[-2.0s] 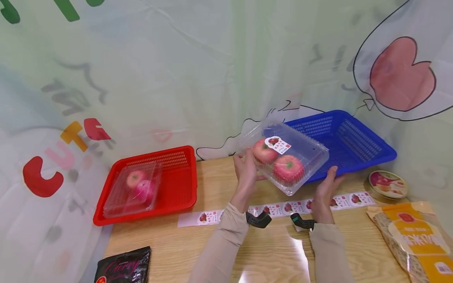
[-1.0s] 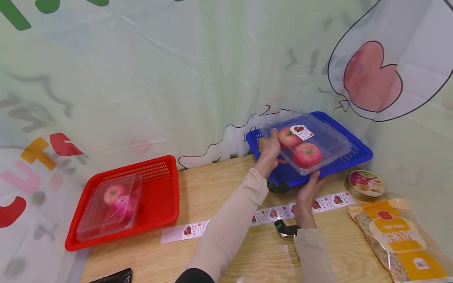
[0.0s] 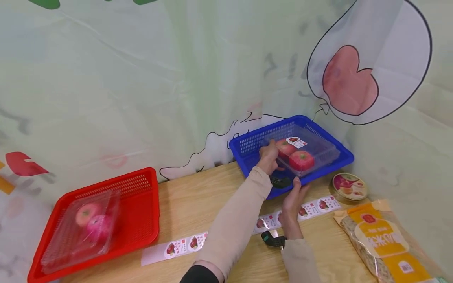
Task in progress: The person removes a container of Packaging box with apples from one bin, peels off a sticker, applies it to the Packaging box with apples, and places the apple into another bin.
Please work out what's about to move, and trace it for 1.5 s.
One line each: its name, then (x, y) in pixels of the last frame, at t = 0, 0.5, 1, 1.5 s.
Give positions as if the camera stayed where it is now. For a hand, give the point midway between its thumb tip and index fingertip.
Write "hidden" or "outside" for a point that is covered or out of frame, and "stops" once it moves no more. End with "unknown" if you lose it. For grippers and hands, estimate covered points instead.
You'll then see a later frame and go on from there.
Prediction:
left hand: (282, 144) (286, 144) (289, 145) (271, 148)

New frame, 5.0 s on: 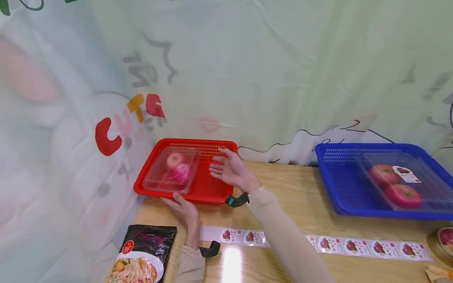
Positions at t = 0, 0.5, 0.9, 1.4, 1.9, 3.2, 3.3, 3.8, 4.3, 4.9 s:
clear box of two pink apples: (173, 169) (173, 169) (173, 169) (173, 169) (174, 167) (200, 146) (204, 145) (226, 149) (240, 157) (264, 169)
right hand: (226, 154) (213, 160) (201, 162) (197, 167) (201, 160) (231, 139) (237, 138) (264, 143) (281, 152) (305, 168)

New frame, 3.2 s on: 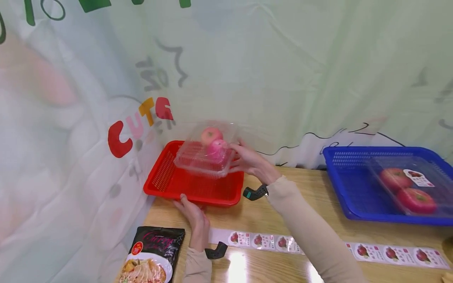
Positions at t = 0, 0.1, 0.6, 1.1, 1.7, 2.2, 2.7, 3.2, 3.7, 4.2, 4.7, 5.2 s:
clear box of two pink apples: (208, 148) (212, 147) (233, 152) (248, 160) (271, 171) (284, 181) (291, 188) (290, 191) (289, 191) (285, 190) stops
right hand: (238, 141) (244, 140) (272, 145) (289, 155) (314, 171) (324, 181) (326, 193) (323, 198) (318, 203) (318, 208) (332, 199) (326, 202)

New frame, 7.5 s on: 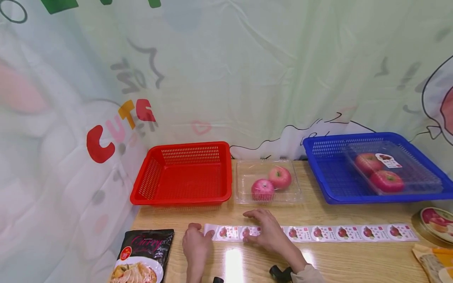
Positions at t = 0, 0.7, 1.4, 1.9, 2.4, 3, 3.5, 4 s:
fruit label sticker: (228, 233) (225, 224) (227, 225) (226, 225) (227, 224) stops
left hand: (218, 228) (218, 216) (224, 220) (226, 218) (228, 219) stops
right hand: (254, 226) (249, 223) (238, 225) (235, 227) (234, 224) stops

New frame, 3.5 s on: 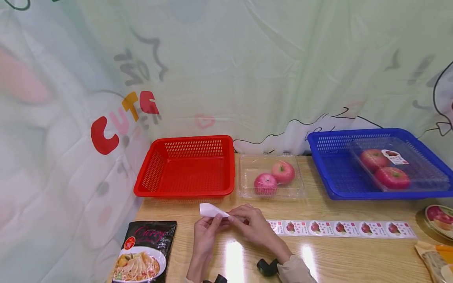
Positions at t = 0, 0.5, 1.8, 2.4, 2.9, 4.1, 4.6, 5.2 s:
fruit label sticker: (230, 215) (231, 215) (234, 207) (237, 204) (243, 200) (243, 205) (243, 202) (247, 198)
left hand: (234, 213) (234, 214) (234, 215) (234, 214) (231, 215) (244, 201) (250, 201) (252, 201)
right hand: (238, 216) (239, 217) (247, 209) (252, 205) (260, 200) (257, 202) (257, 203) (266, 194)

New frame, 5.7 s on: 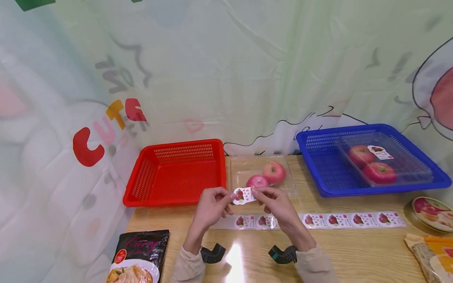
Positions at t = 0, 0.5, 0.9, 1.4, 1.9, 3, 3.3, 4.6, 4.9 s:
fruit label sticker: (243, 196) (250, 179) (257, 167) (259, 168) stops
left hand: (246, 198) (253, 178) (258, 169) (259, 170) (261, 169) (260, 172) (261, 173) (258, 169) (262, 189)
right hand: (263, 192) (272, 177) (277, 165) (280, 167) (280, 167) (280, 170) (279, 169) (289, 161) (333, 163)

